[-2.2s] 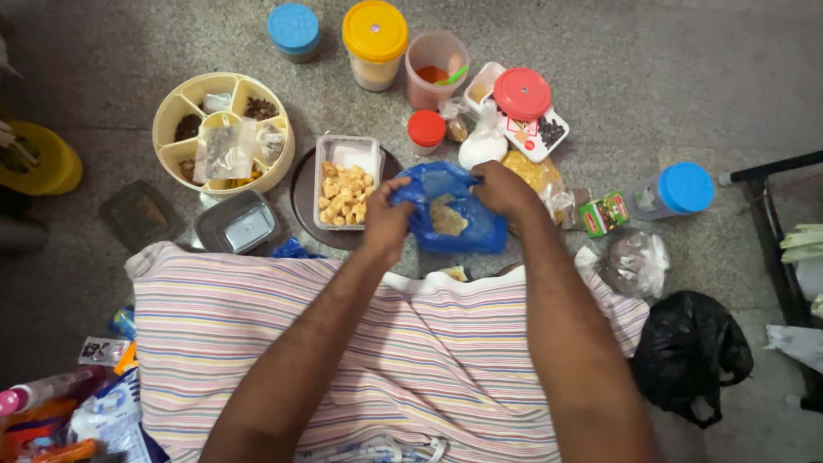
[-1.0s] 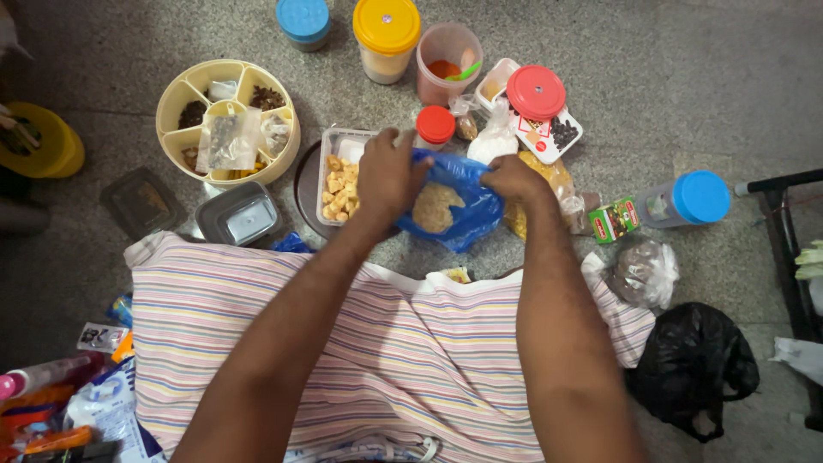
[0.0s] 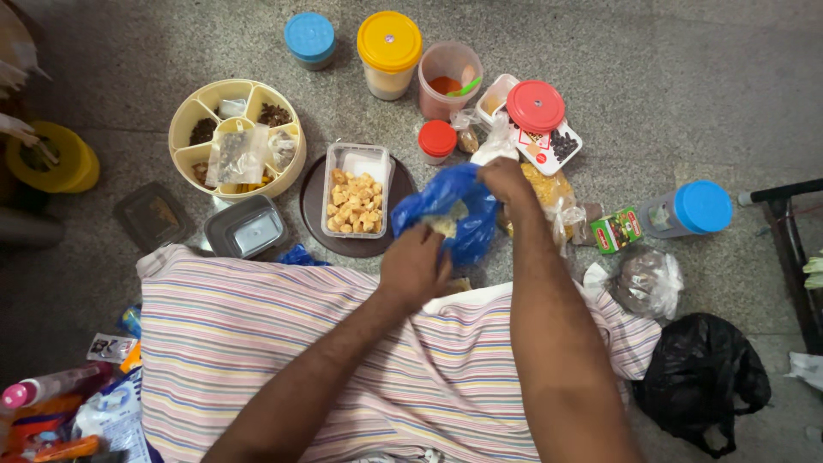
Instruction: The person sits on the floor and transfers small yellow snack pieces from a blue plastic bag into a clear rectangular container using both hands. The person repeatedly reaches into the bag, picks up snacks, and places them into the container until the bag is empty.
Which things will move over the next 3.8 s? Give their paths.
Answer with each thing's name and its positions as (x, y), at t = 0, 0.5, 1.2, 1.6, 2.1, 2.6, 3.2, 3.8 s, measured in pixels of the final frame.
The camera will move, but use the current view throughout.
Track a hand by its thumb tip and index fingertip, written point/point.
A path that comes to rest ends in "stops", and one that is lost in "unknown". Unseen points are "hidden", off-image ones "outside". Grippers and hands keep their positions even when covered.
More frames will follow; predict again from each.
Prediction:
blue plastic bag: (447, 213) (446, 213) (450, 205) (443, 220) (450, 222) (442, 231) (447, 232) (450, 231)
left hand: (448, 261)/(439, 241) (424, 187)/(423, 182) (427, 185)/(420, 161) (447, 243)/(419, 231) (415, 245)/(406, 226) (432, 245)/(404, 231) (400, 238)/(399, 234) (427, 245)/(408, 248)
right hand: (478, 177)/(480, 173) (459, 218)/(464, 193) (489, 193)/(501, 176) (461, 196)/(458, 180) (481, 185)/(475, 187) (443, 210)/(434, 174) (462, 196)/(460, 191) (450, 214)/(450, 183)

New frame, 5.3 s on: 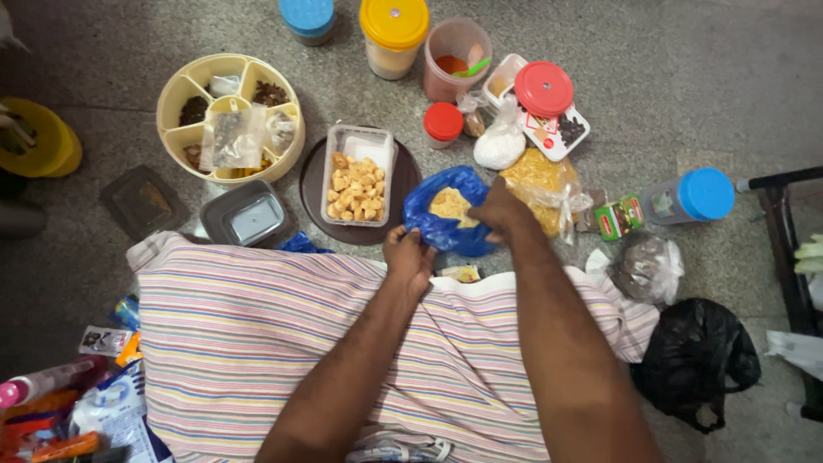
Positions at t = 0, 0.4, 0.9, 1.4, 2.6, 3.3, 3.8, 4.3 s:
blue plastic bag: (450, 211) (444, 210) (438, 210) (439, 214) (427, 211) stops
pinch of yellow food: hidden hidden hidden hidden hidden (407, 175) (327, 157) (334, 161)
left hand: (417, 232)/(410, 226) (415, 231)/(403, 219) (393, 223)/(403, 219) (418, 241)/(412, 233) (327, 178)/(314, 168) (322, 176)/(326, 170) stops
right hand: (469, 212)/(496, 184) (482, 210)/(478, 204) (474, 208)/(465, 188) (451, 187)/(456, 163) (425, 205)/(428, 196) (406, 182)/(414, 177) (338, 175)/(328, 171) (342, 156)/(333, 151)

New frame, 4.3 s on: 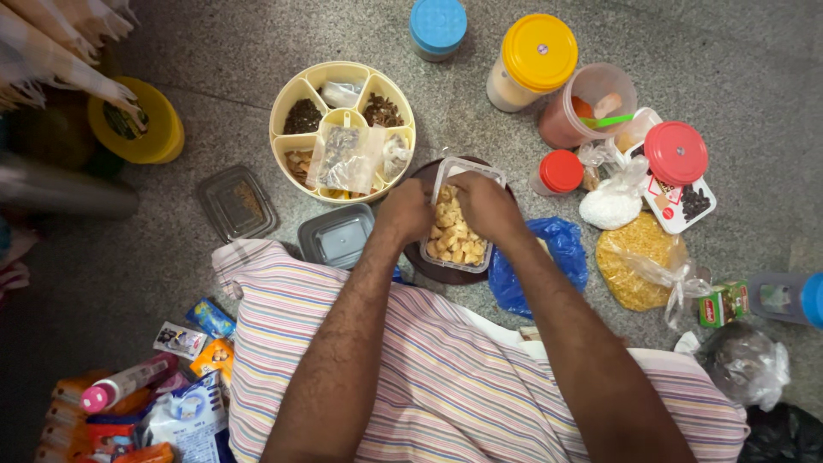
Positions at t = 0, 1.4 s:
right hand: (458, 191)/(446, 183) (463, 214)/(440, 192)

